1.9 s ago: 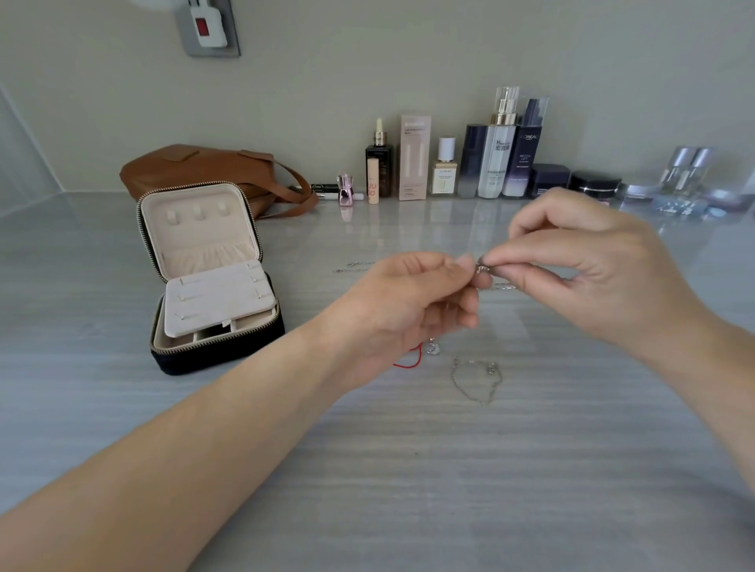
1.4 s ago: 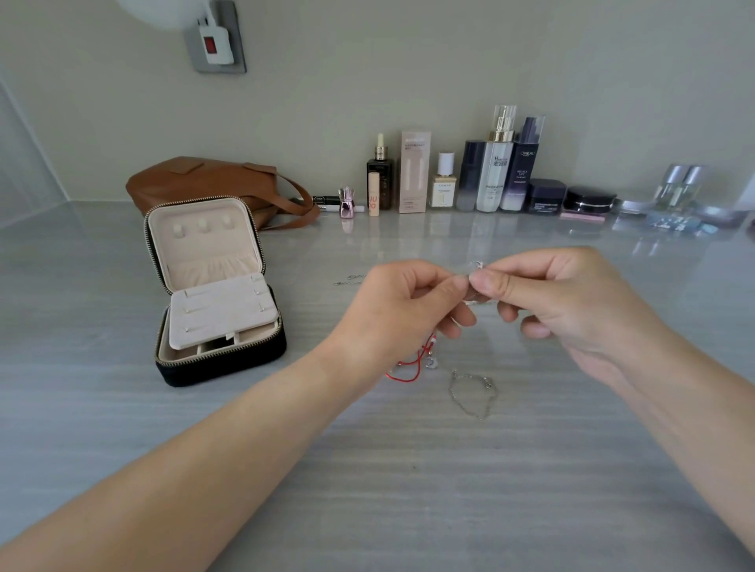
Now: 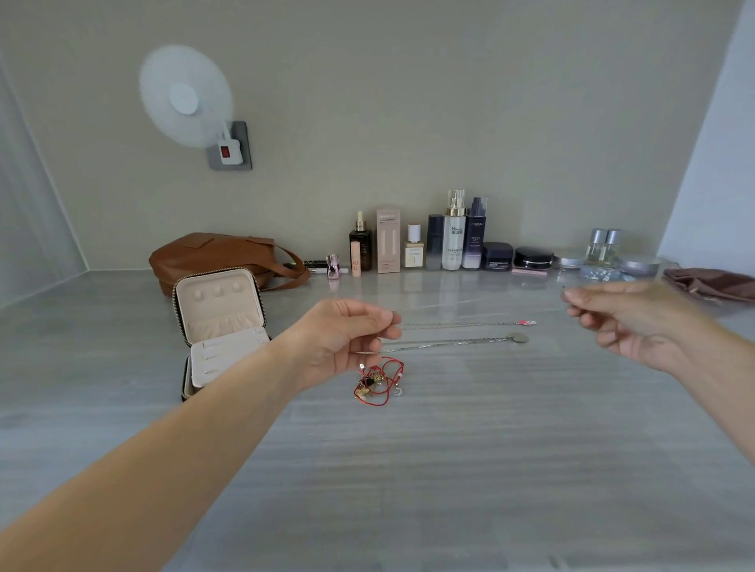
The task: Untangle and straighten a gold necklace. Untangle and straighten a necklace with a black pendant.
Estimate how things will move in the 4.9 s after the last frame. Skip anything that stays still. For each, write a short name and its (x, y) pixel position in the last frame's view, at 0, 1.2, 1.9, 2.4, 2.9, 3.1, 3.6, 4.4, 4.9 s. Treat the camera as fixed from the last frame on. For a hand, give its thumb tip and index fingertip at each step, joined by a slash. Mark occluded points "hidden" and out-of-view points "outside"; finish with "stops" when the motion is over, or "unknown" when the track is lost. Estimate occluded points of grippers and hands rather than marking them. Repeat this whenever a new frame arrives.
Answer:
thin silver necklace with small pendant: (481, 304) (405, 310) (393, 311) stops
gold necklace with black swan pendant: (372, 381) (372, 381) (372, 381) (369, 379) (370, 372) (373, 372) (375, 365) (369, 340) (372, 354)
red cord bracelet with charms: (381, 381) (381, 381) (381, 381) (386, 383) (381, 386) (382, 384) (377, 379) (373, 368) (366, 374)
left hand: (394, 319)/(401, 323) (343, 313)/(342, 315) (381, 359)/(375, 355) (376, 359)/(373, 366) (378, 348)/(374, 360) (378, 350)/(372, 360) (370, 360)/(369, 356) (361, 330)/(358, 330) (368, 339)/(367, 340)
right hand: (560, 298)/(562, 299) (464, 300)/(468, 309) (389, 343)/(395, 345) (387, 370)/(383, 370) (369, 369)/(375, 369) (378, 357)/(376, 363) (384, 338)/(384, 348) (396, 318)/(395, 327) (365, 366)/(366, 345)

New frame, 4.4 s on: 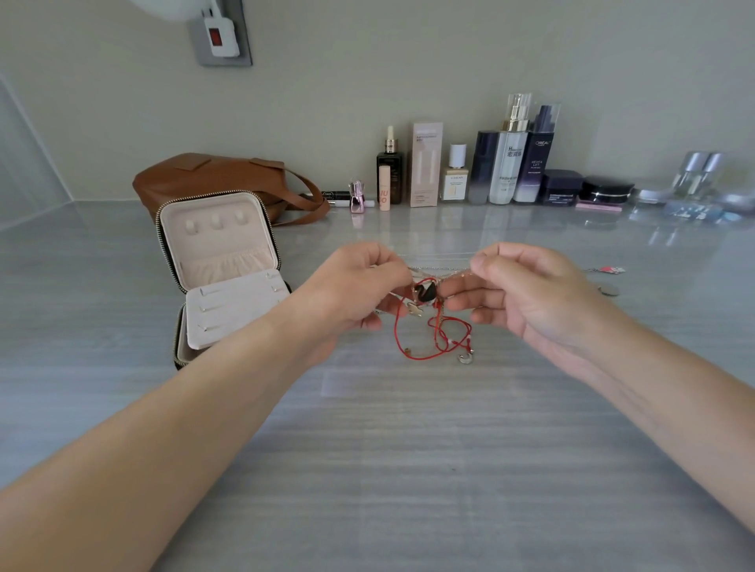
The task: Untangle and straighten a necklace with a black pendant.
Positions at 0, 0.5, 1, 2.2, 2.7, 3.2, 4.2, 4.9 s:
gold necklace with black swan pendant: (426, 290) (431, 310) (459, 289) (497, 200) (514, 120) (516, 113) (452, 199) (500, 209)
red cord bracelet with charms: (435, 330) (426, 340) (431, 341) (437, 350) (463, 339) (482, 326) (473, 334) (477, 331)
left hand: (411, 276)/(408, 277) (421, 289)/(422, 291) (439, 311)/(444, 308) (433, 231)/(411, 256) (396, 204)/(406, 230) (410, 203)/(418, 214) (426, 262)/(448, 276) (477, 332)/(464, 331)
right hand: (462, 261)/(465, 273) (421, 326)/(422, 298) (472, 244)/(468, 256) (510, 181)/(512, 190) (555, 58)/(566, 65) outside (464, 105)/(426, 104) (520, 79)/(482, 86)

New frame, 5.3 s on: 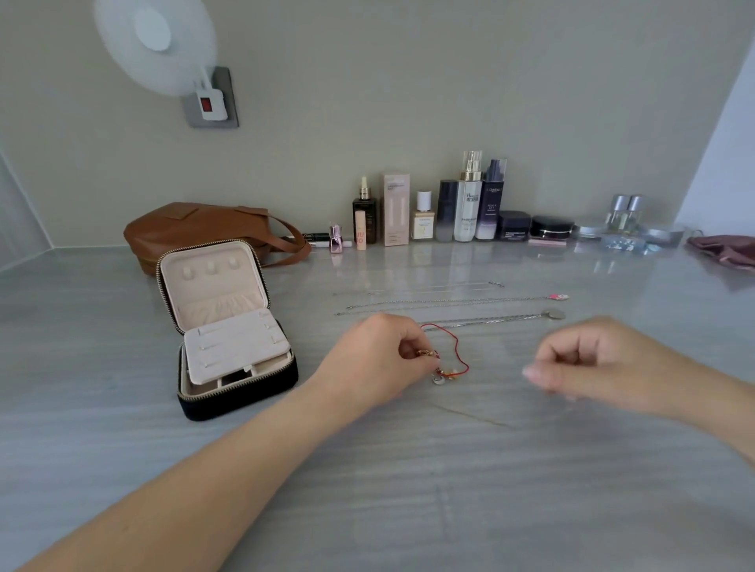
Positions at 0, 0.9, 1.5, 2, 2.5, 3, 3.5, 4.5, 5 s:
gold necklace with black swan pendant: (501, 415) (521, 414) stops
red cord bracelet with charms: (445, 353) (438, 354) (430, 353) (426, 350) (429, 345) (428, 351) (438, 363) (438, 341) (431, 348)
left hand: (441, 357)/(435, 357) (434, 351)/(437, 351) (422, 321)/(424, 330) (404, 304)/(404, 327) (402, 306)/(398, 316) (387, 296)/(392, 302) (432, 332)/(434, 337) (403, 333)/(399, 317) (425, 313)/(428, 310)
right hand: (544, 391)/(546, 394) (435, 339)/(436, 350) (428, 346)/(430, 349) (429, 336)/(431, 342) (444, 310)/(442, 320) (434, 324)/(438, 336) (421, 317)/(425, 328) (442, 279)/(442, 288) (434, 303)/(441, 312)

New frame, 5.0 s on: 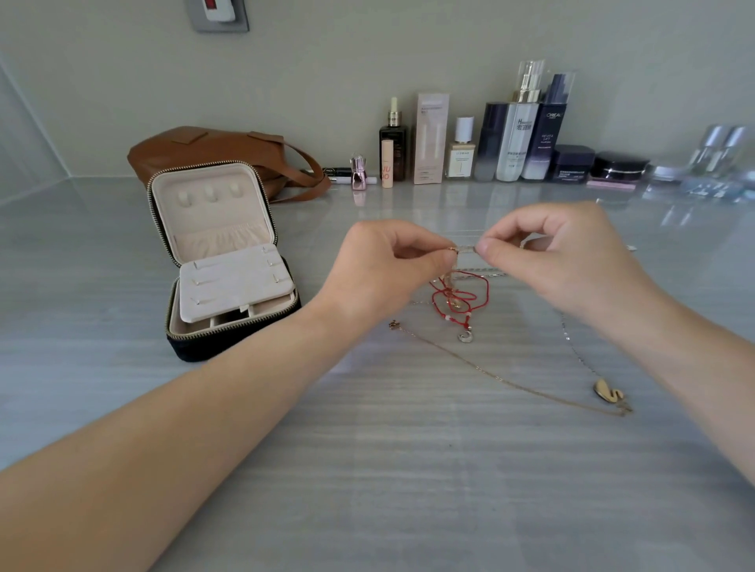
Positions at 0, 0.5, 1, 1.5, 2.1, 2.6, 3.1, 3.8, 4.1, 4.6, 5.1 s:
red cord bracelet with charms: (460, 297) (458, 311) (452, 304) (455, 304) (452, 308) (456, 301) (458, 297) (478, 300) (471, 308) (467, 307) (464, 307)
left hand: (456, 256)/(461, 251) (484, 278)/(473, 282) (449, 265)/(453, 265) (452, 279)/(456, 279) (449, 270)/(454, 270) (437, 269)/(436, 268) (419, 272)/(414, 278) (450, 245)/(469, 234) (468, 261)/(480, 254) (456, 270)/(469, 271) (454, 265)/(460, 265)
right hand: (470, 243)/(478, 254) (454, 256)/(460, 260) (458, 263)/(466, 267) (465, 254)/(472, 260) (446, 266)/(448, 277) (457, 260)/(455, 276) (476, 233)/(466, 245) (468, 219)/(471, 230) (469, 220)/(472, 231) (476, 241)/(477, 259) (463, 253)/(466, 265)

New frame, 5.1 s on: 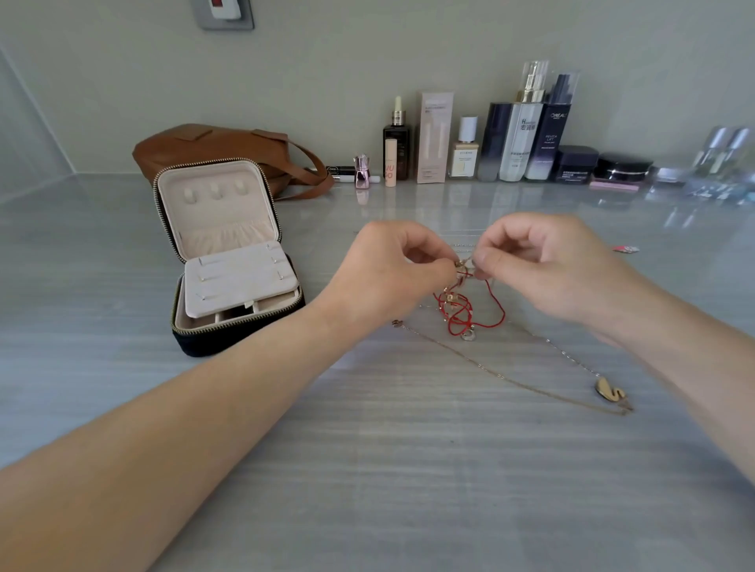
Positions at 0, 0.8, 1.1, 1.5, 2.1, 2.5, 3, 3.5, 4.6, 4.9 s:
left hand: (457, 263)/(464, 263) (439, 257)/(451, 252) (462, 272)/(464, 274) (452, 278)/(466, 274) (474, 287)/(470, 291) (462, 274)/(476, 273) (456, 266)/(461, 275) (422, 245)/(422, 252) (486, 256)/(482, 296) (460, 236)/(460, 279)
right hand: (466, 252)/(470, 264) (463, 256)/(465, 264) (459, 258)/(457, 272) (458, 277)/(462, 283) (451, 262)/(457, 289) (460, 262)/(463, 277) (469, 287)/(469, 288) (477, 272)/(480, 288) (459, 286)/(464, 293) (559, 318)/(577, 322)

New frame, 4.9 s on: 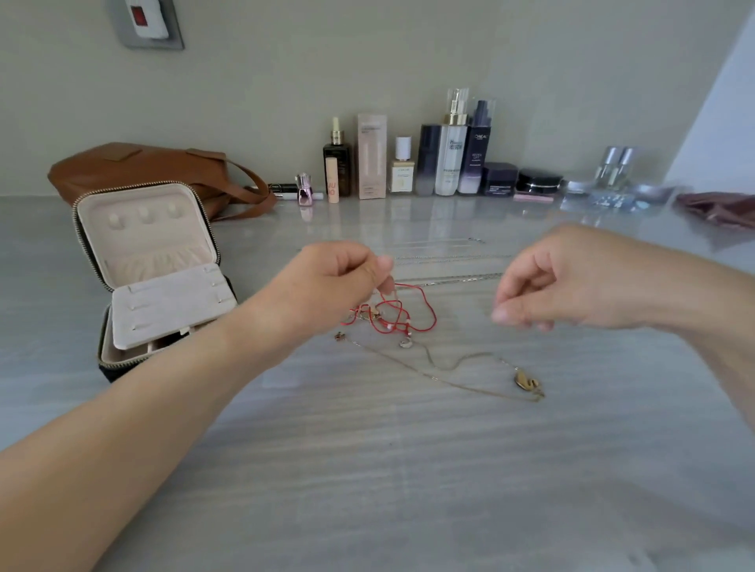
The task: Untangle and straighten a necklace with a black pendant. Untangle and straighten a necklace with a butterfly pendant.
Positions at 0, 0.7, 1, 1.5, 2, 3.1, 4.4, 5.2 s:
gold necklace with black swan pendant: (484, 375) (489, 259) (427, 206) (364, 201) (429, 203) (567, 305) (574, 299) (574, 299)
red cord bracelet with charms: (393, 311) (393, 311) (393, 311) (393, 311) (393, 311) (393, 311) (408, 304) (369, 315)
left hand: (391, 252)/(392, 292) (400, 269)/(381, 303) (395, 258)/(390, 303) (360, 181)/(381, 189) (357, 184)/(346, 230) (492, 305)/(487, 330) (378, 305)/(378, 298) (345, 280)/(346, 292)
right hand: (481, 322)/(496, 324) (518, 207)/(511, 223) (443, 130)/(437, 141) (361, 126)/(352, 141) (518, 144)/(512, 154) (628, 271)/(620, 276) (391, 287)/(384, 289) (372, 296)/(375, 307)

